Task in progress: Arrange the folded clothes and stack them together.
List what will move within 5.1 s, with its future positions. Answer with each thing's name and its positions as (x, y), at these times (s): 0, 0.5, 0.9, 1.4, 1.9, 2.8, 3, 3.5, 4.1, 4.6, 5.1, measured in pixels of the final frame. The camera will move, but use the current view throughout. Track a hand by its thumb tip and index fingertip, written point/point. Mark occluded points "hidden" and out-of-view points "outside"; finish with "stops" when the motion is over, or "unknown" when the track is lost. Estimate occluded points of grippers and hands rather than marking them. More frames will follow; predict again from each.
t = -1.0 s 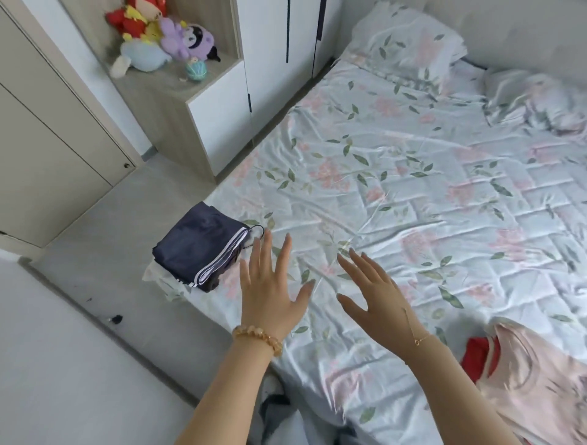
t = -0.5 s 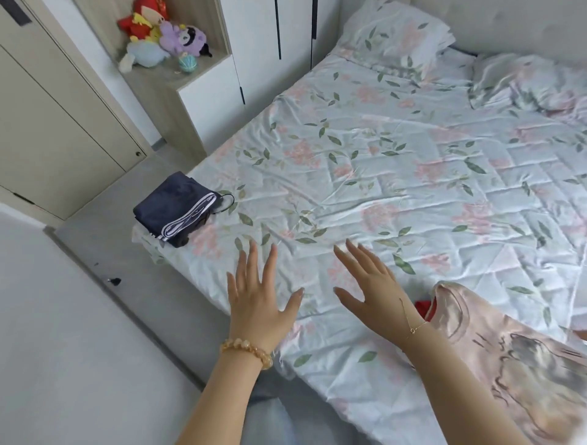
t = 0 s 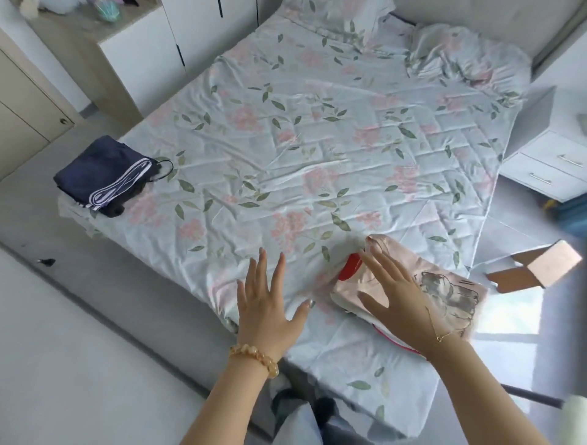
stack of folded T-shirts with pink dog-print shirt on top: (417, 294) (417, 294) (417, 294) (414, 297) (409, 299) (420, 373) (405, 391) (249, 304) (165, 187) (176, 192) (164, 174)
left hand: (307, 297)/(281, 251) (349, 307)/(320, 263) (409, 291)/(372, 269) (401, 301)/(385, 321) (401, 305)/(392, 312) (389, 374)/(385, 364) (373, 399)/(362, 384) (202, 293)/(215, 294) (129, 164)/(142, 175) (160, 167)/(169, 177) (166, 176)/(160, 162)
right hand: (357, 292)/(360, 248) (387, 298)/(388, 252) (437, 272)/(425, 240) (424, 269)/(413, 265) (415, 276)/(404, 279) (446, 343)/(419, 344) (437, 354)/(408, 355) (282, 274)/(272, 281) (194, 184)/(186, 199) (191, 205)/(180, 207) (175, 176)/(184, 160)

